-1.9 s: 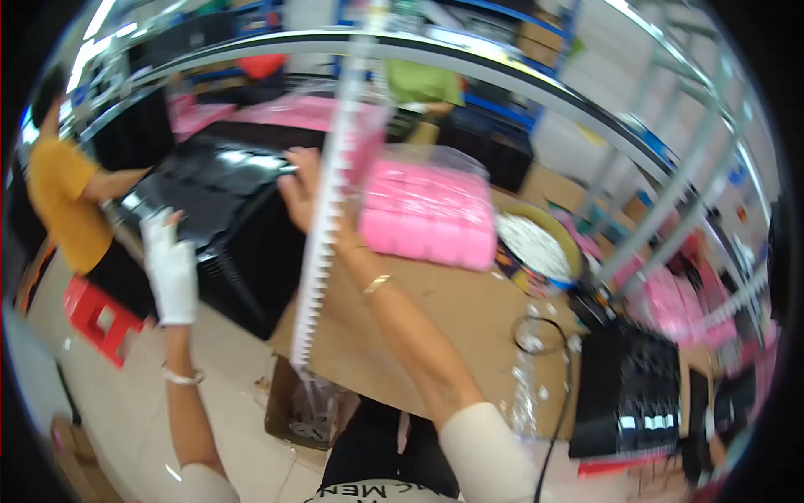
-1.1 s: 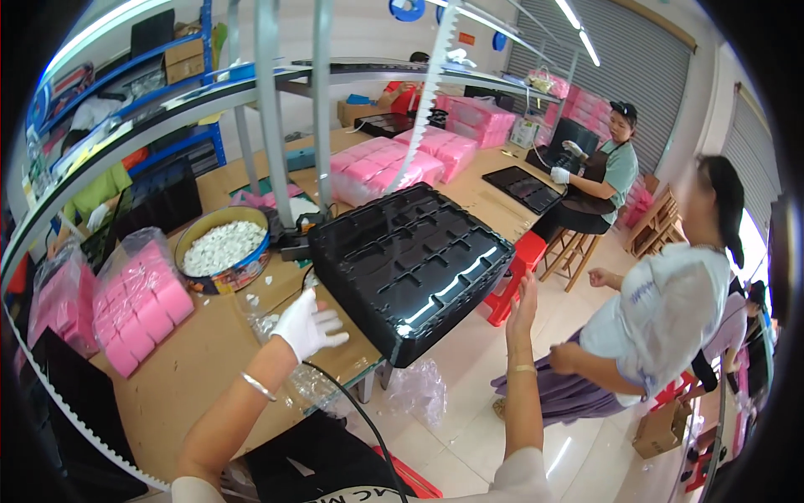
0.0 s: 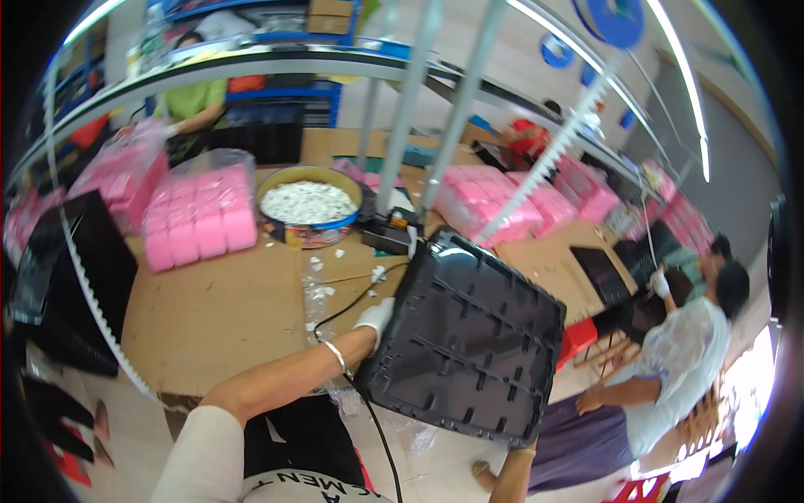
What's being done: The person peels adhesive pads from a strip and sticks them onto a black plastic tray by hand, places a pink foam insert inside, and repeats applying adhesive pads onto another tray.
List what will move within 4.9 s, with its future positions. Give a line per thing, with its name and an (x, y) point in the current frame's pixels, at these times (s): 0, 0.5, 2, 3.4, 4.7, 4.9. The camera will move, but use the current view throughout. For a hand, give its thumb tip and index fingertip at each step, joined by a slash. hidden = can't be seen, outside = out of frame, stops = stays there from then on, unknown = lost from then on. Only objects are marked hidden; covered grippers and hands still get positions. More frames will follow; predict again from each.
short stack of black plastic trays: (467, 340) (539, 302) (235, 342) (209, 354) (219, 321) (222, 319)
left hand: (390, 297)/(399, 318) (440, 206)/(470, 249) (142, 387)/(156, 388) (134, 411)/(149, 395) (153, 262)/(173, 262) (157, 283)/(176, 284)
right hand: (533, 373)/(514, 364) (496, 350)/(474, 349) (324, 330)/(322, 334) (349, 418)/(362, 377) (331, 383)/(351, 343) (335, 382)/(355, 343)

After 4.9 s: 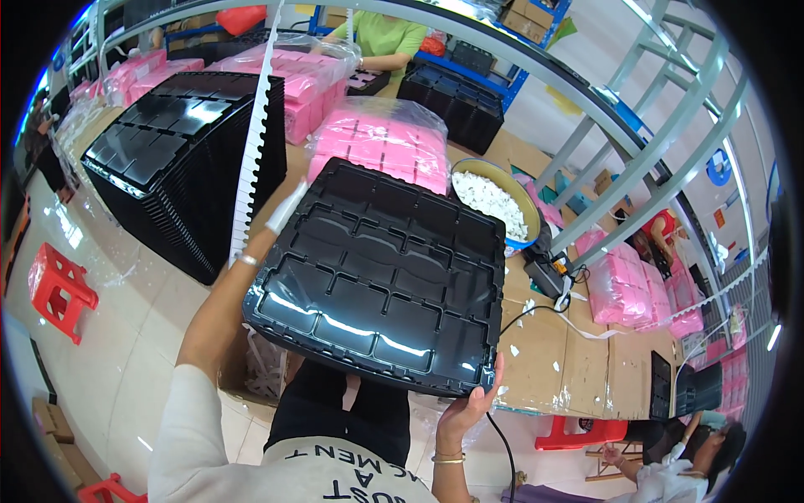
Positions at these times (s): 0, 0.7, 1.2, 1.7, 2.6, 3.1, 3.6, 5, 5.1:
long white strip of adhesive pads: (255, 138) (267, 141) (258, 180) (259, 214) (294, 165) (313, 145) (290, 160) (244, 202) (264, 219)
left hand: (306, 200)/(323, 209) (254, 288)/(235, 261) (254, 333)/(245, 326) (273, 374)/(277, 380) (273, 369)/(264, 374) (262, 358)/(256, 365) (271, 356)/(261, 358) (283, 385)/(281, 372) (286, 396)/(286, 385)
right hand: (481, 387)/(499, 355) (317, 405)/(310, 403) (291, 390)/(288, 362) (292, 423)/(288, 420) (368, 184)/(370, 180) (355, 173)/(358, 170) (356, 175)/(358, 172) (300, 397)/(294, 387) (297, 397)/(294, 387)

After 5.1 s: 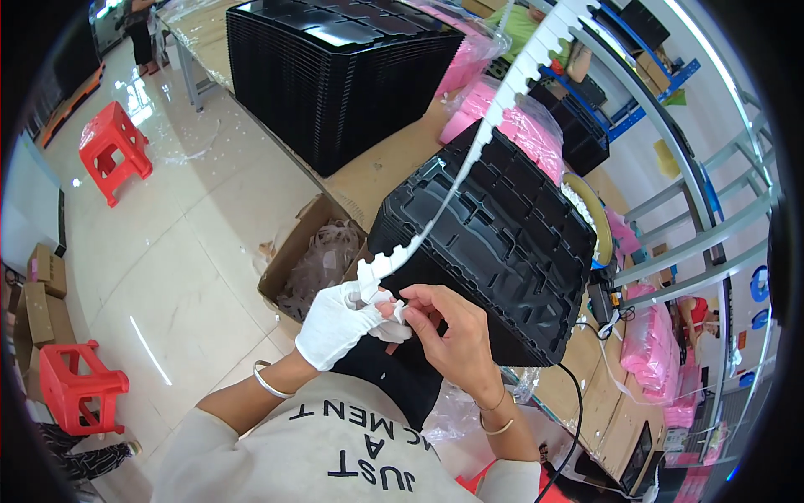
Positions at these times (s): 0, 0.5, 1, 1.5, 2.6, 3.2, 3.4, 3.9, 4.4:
long white strip of adhesive pads: (484, 132) (473, 126) (448, 137) (465, 145) (432, 166) (453, 131) (446, 133) (389, 123) (387, 121)
small white adhesive pad: (400, 311) (423, 277) (431, 218) hidden hidden hidden hidden hidden hidden
small white adhesive pad: hidden hidden hidden hidden (417, 333) (489, 338) (510, 338) (558, 338) (547, 338)
left hand: (391, 306)/(389, 297) (367, 279)/(372, 283) (356, 279)/(349, 280) (370, 280)/(360, 278) (399, 299)/(397, 295) (425, 331)/(419, 321) (413, 308)/(410, 298) (390, 298)/(391, 291) (387, 294)/(390, 283)
right hand: (411, 309)/(412, 297) (444, 278)/(446, 271) (442, 214)/(444, 211) (440, 211)/(454, 211) (424, 331)/(427, 326) (445, 348)/(451, 344) (448, 352)/(454, 347) (569, 341)/(571, 337) (558, 341)/(558, 337)

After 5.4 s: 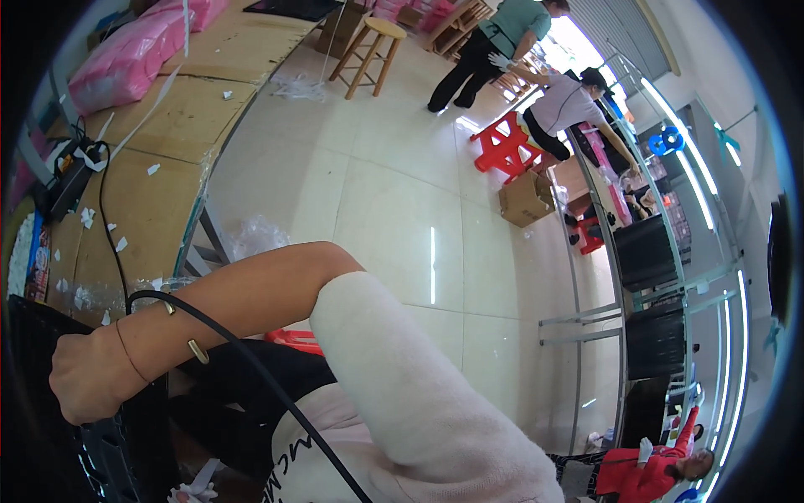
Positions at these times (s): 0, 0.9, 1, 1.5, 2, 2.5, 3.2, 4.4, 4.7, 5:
short stack of black plastic trays: (82, 421) (82, 421) (82, 421) (82, 421) (82, 421) (82, 421) (82, 421) (90, 437) (91, 440) (86, 443)
long white strip of adhesive pads: (195, 484) outside hidden hidden hidden hidden hidden hidden hidden hidden
left hand: (174, 488)/(173, 482) (193, 499)/(190, 495) (193, 502)/(190, 498) outside outside unknown
right hand: (96, 408)/(94, 400) (106, 399)/(102, 383) (108, 400)/(103, 386) (100, 383)/(94, 383) (89, 370)/(83, 370) unknown

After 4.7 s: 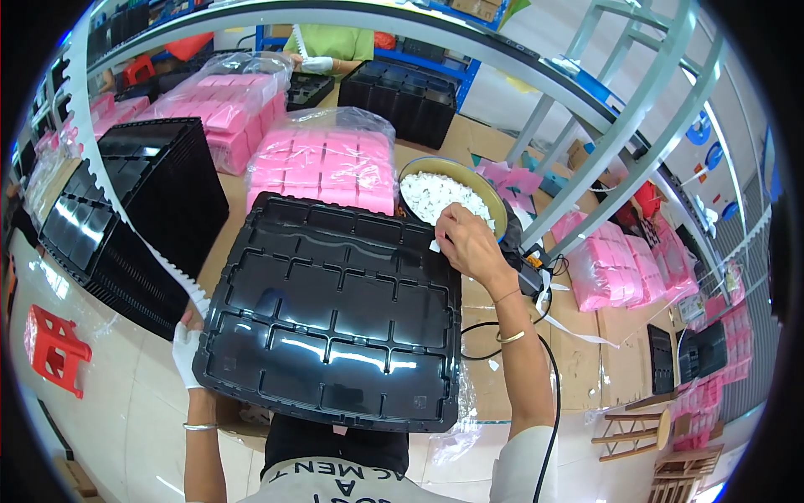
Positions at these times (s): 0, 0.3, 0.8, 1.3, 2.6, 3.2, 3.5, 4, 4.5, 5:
short stack of black plastic trays: (333, 308) (336, 308) (343, 307) (336, 309) (352, 319) stops
long white strip of adhesive pads: (113, 201) (145, 189) (139, 229) (190, 147) (153, 173) stops
pink foam insert sheet: hidden hidden hidden hidden hidden hidden hidden (326, 162) (341, 251) (354, 305)
left hand: (199, 324)/(198, 312) (191, 332)/(200, 318) (200, 329)/(213, 310) (219, 298)/(230, 286) (253, 215)/(241, 203) (256, 168)/(255, 173) (248, 157)/(247, 157) (233, 163)/(242, 154) (233, 241)/(245, 241) (233, 334)/(245, 333)
right hand: (444, 238)/(445, 234) (443, 238)/(445, 233) (444, 242)/(445, 234) (439, 236)/(442, 234) (381, 218)/(380, 195) (387, 176)/(387, 176) (389, 167)/(390, 165) (378, 178)/(382, 173) (434, 268)/(430, 262) (457, 372)/(452, 364)

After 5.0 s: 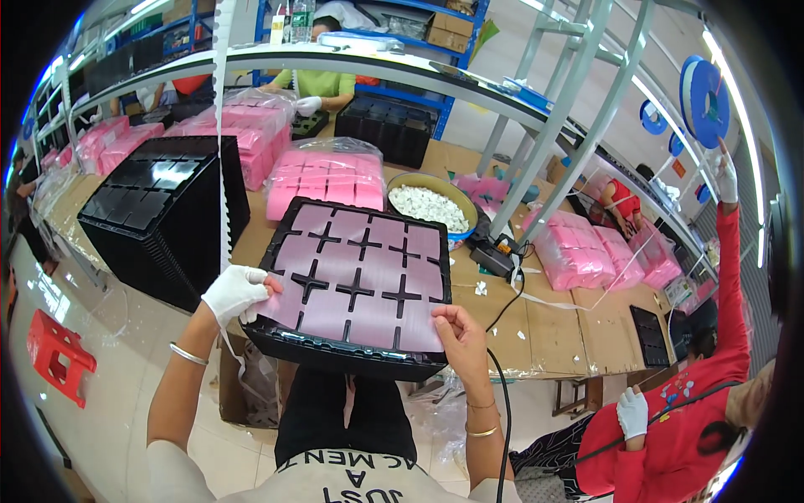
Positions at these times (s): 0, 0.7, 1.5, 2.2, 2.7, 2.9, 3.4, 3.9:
left hand: (268, 293)/(277, 293) (266, 298)/(274, 300) (310, 261)/(310, 235) (309, 264)/(303, 233) (311, 266)/(306, 234) (304, 266)/(298, 234) (306, 257)/(303, 231) (232, 317)/(224, 283)
right hand: (438, 317)/(435, 312) (449, 325)/(446, 319) (541, 286)/(540, 273) (453, 200)/(466, 178) (403, 241)/(412, 220) (397, 240)/(407, 221) (398, 235)/(408, 219) (393, 234)/(402, 219)

